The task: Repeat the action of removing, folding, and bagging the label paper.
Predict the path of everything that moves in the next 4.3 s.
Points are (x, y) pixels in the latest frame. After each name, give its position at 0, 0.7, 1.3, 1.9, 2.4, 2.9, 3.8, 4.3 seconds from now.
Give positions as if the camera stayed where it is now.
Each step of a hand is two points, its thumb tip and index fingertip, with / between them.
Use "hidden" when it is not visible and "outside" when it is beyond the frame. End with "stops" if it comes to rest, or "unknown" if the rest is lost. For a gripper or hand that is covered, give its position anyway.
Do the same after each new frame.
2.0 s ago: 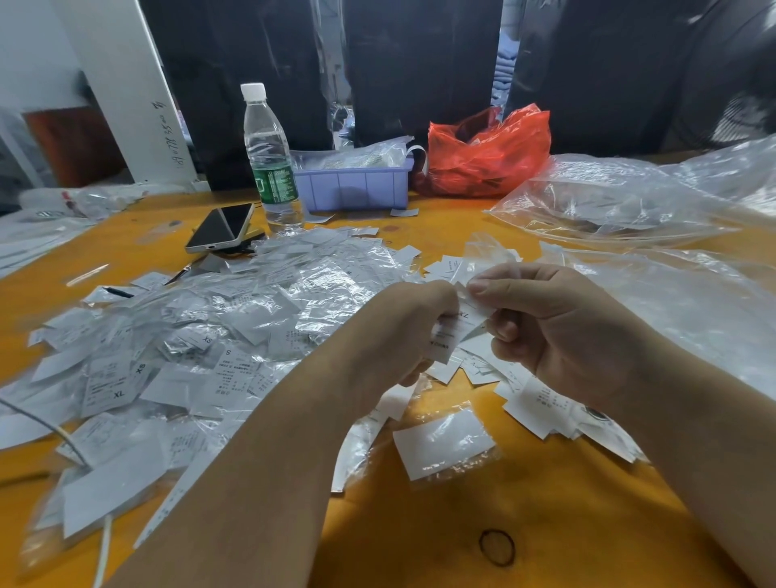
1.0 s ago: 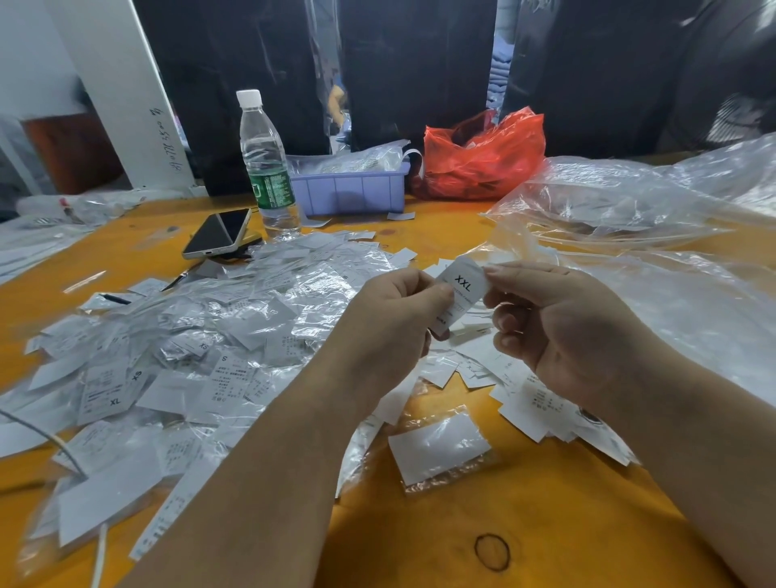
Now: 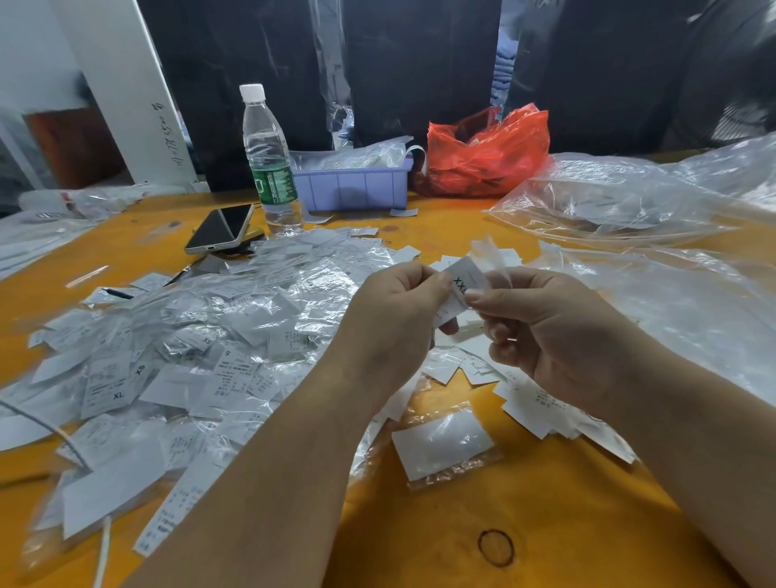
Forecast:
white paper label marked XXL: (456, 290) (448, 288) (448, 289) (459, 283) (471, 286) (482, 303) (479, 291) (495, 296)
small clear plastic bag: (487, 263) (492, 265) (483, 272) (504, 255) (510, 266) (491, 297) (485, 291) (495, 296)
left hand: (442, 270)/(461, 297) (448, 279)/(458, 292) (449, 276)/(459, 289) (445, 288)/(453, 286) (451, 288)/(462, 288) (454, 287)/(468, 302) (445, 274)/(444, 267) (464, 280)/(453, 270)
right hand: (461, 305)/(453, 298) (478, 276)/(477, 292) (474, 268)/(486, 303) (478, 279)/(486, 282) (480, 280)/(479, 279) (481, 329)/(467, 267) (478, 287)/(490, 251) (476, 303)/(476, 256)

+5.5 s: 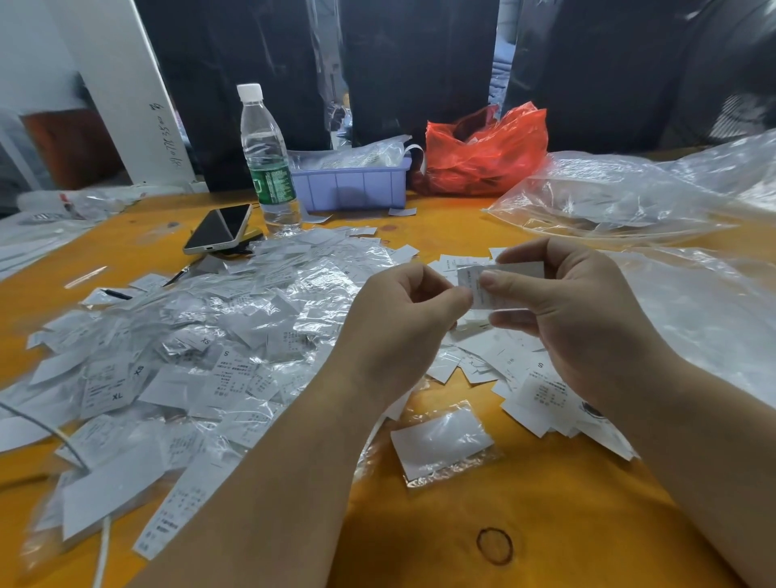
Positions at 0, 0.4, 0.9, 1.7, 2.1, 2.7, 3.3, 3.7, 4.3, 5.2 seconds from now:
white paper label marked XXL: (500, 285) (486, 297) (491, 291) (450, 311) hidden hidden hidden hidden hidden hidden
small clear plastic bag: (497, 285) (486, 297) (490, 291) (448, 309) hidden hidden hidden hidden hidden hidden
white paper label marked S: hidden hidden hidden hidden hidden (495, 330) (474, 304) (506, 325) (521, 345) hidden
left hand: (466, 291)/(461, 308) (469, 294)/(464, 310) (466, 285)/(480, 300) (429, 289)/(422, 270) (372, 297)/(365, 249) (533, 337)/(503, 323) (461, 296)/(473, 301) (493, 310)/(506, 316) (509, 324)/(518, 334) (426, 295)/(455, 291)
right hand: (479, 277)/(493, 260) (459, 296)/(467, 281) (470, 289)/(473, 284) (490, 285)/(474, 247) (482, 364)/(481, 331) (492, 288)/(468, 276) (558, 259)/(511, 244) (609, 359)/(563, 358) (608, 362)/(585, 343) (521, 235)/(530, 211)

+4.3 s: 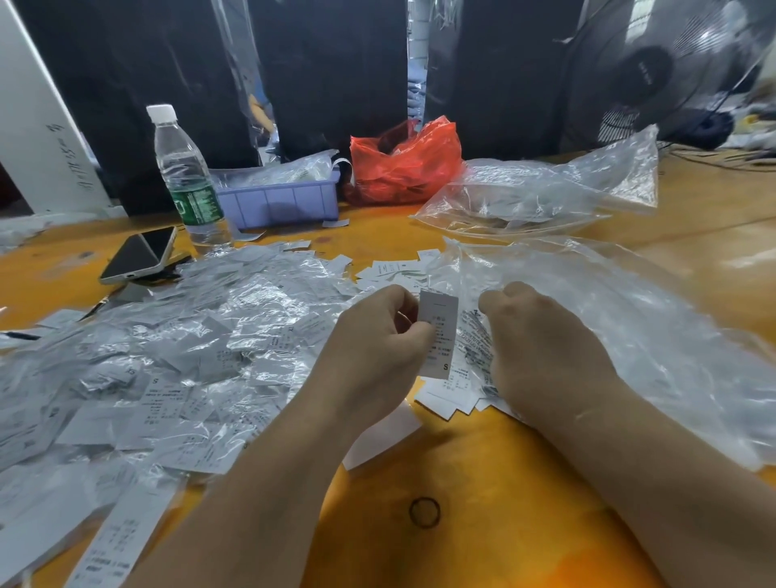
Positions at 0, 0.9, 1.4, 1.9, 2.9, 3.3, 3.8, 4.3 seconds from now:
white paper label marked S: (436, 335) hidden hidden hidden hidden hidden hidden (371, 289)
small clear plastic bag: hidden (432, 276) (410, 288) (379, 291) (368, 290) (371, 286) (375, 284) (419, 239)
left hand: (425, 317)/(433, 325) (351, 300)/(377, 293) (391, 270)/(400, 294) (394, 305)/(381, 323) (373, 280)/(368, 295) (369, 286)/(370, 295) (372, 289)/(376, 299) (372, 291)/(379, 274)
right hand: (511, 340)/(491, 326) (425, 238)/(427, 217) (409, 256)/(414, 226) (387, 301)/(374, 293) (412, 333)/(388, 321) (427, 285)/(454, 281) (381, 305)/(389, 321) (415, 252)/(418, 266)

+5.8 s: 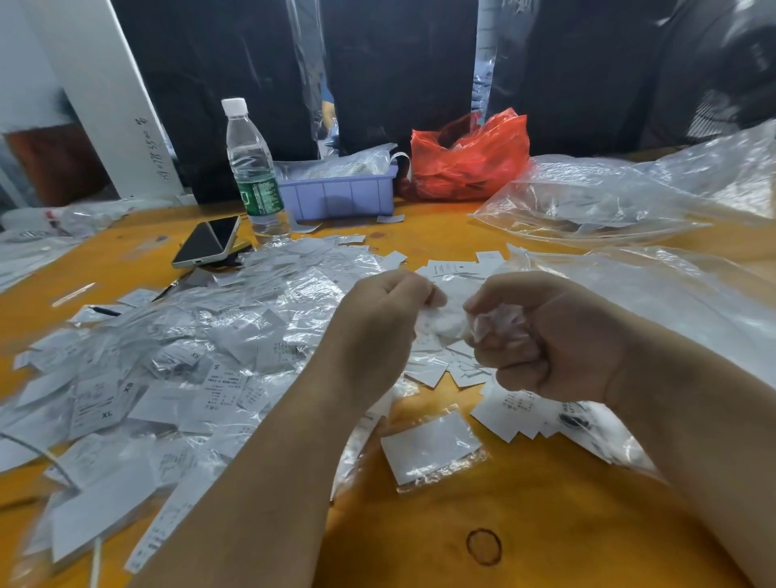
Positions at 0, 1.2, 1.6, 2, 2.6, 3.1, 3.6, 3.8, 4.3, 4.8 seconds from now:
white paper label marked S: hidden (434, 298) (443, 316) (421, 272) (447, 291) (464, 325) (457, 337) (452, 336) (444, 332) (441, 329)
small clear plastic bag: (446, 315) (494, 246) (497, 247) (493, 243) (476, 260) (485, 255) (484, 261) (481, 260) (478, 264) (476, 266)
left hand: (427, 279)/(448, 304) (435, 284)/(439, 264) (437, 288)/(455, 305) (414, 292)/(429, 278) (440, 311)/(457, 304) (454, 322)/(472, 320) (453, 311)/(459, 339) (449, 308)/(454, 334) (440, 301)/(451, 326) (436, 302)/(445, 326)
right hand: (469, 319)/(495, 324) (481, 269)/(480, 269) (476, 268)/(486, 272) (478, 265)/(483, 267) (468, 281)/(472, 281) (468, 263)/(481, 284) (470, 271)/(483, 289) (466, 274)/(481, 292) (464, 279)/(479, 295) (460, 277)/(494, 292)

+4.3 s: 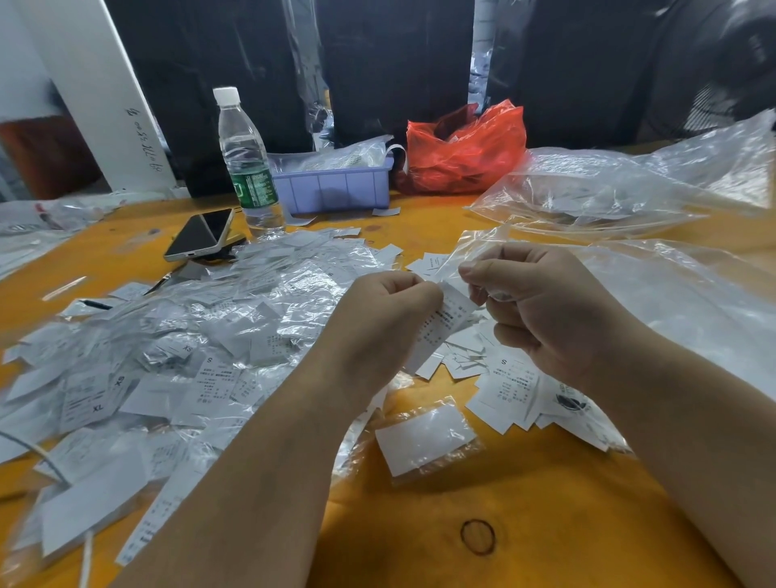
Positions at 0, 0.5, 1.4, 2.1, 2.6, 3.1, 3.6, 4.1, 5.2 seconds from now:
white paper label marked S: (439, 324) (436, 321) (432, 312) (438, 298) (464, 258) (456, 259) (467, 261) (364, 283) hidden
small clear plastic bag: (473, 255) (471, 257) (470, 258) (470, 265) (465, 259) (456, 259) (464, 262) (363, 283) hidden
left hand: (434, 293)/(446, 318) (431, 293)/(439, 318) (429, 285)/(441, 305) (439, 269)/(443, 284) (442, 287)/(440, 285) (439, 283)/(444, 280) (438, 273)/(424, 264) (329, 286)/(331, 274) (364, 322)/(380, 315)
right hand: (458, 270)/(474, 286) (454, 268)/(489, 283) (454, 286)/(468, 295) (449, 287)/(465, 300) (444, 289)/(450, 290) (449, 272)/(459, 285) (438, 284)/(435, 287) (436, 285)/(437, 294) (453, 344)/(471, 359)

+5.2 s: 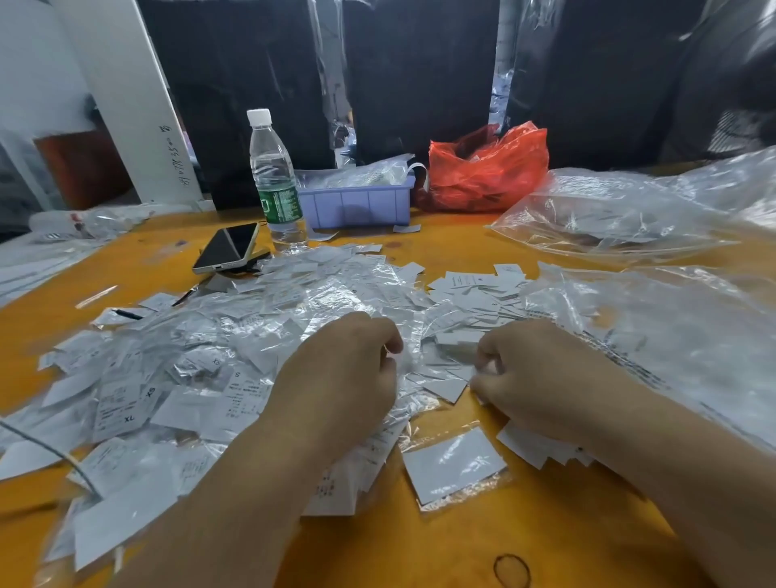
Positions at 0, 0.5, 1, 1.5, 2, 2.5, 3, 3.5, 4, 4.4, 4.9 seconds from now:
white paper label marked XL: (461, 353) (434, 326) (423, 316) hidden hidden hidden hidden (437, 328) (463, 371) (462, 371) (450, 368)
small clear plastic bag: hidden hidden (495, 342) (459, 332) (446, 328) (423, 339) (441, 324) (484, 282) (469, 295) (470, 287) (460, 291)
left hand: (390, 342)/(406, 335) (444, 322)/(438, 331) (413, 325)/(428, 317) (475, 326)/(447, 367) (427, 316)/(426, 347) (403, 329)/(403, 351) (417, 303)/(423, 348) (425, 330)/(447, 329) (464, 344)/(467, 379) (462, 343)/(464, 376) (448, 343)/(448, 373)
right hand: (479, 367)/(498, 383) (459, 319)/(455, 337) (472, 346)/(441, 311) (450, 367)/(426, 316) (464, 336)/(455, 340) (501, 312)/(494, 334) (449, 360)/(458, 371) (477, 304)/(470, 322) (460, 317)/(476, 335) (459, 321)/(475, 335) (452, 317)/(457, 332)

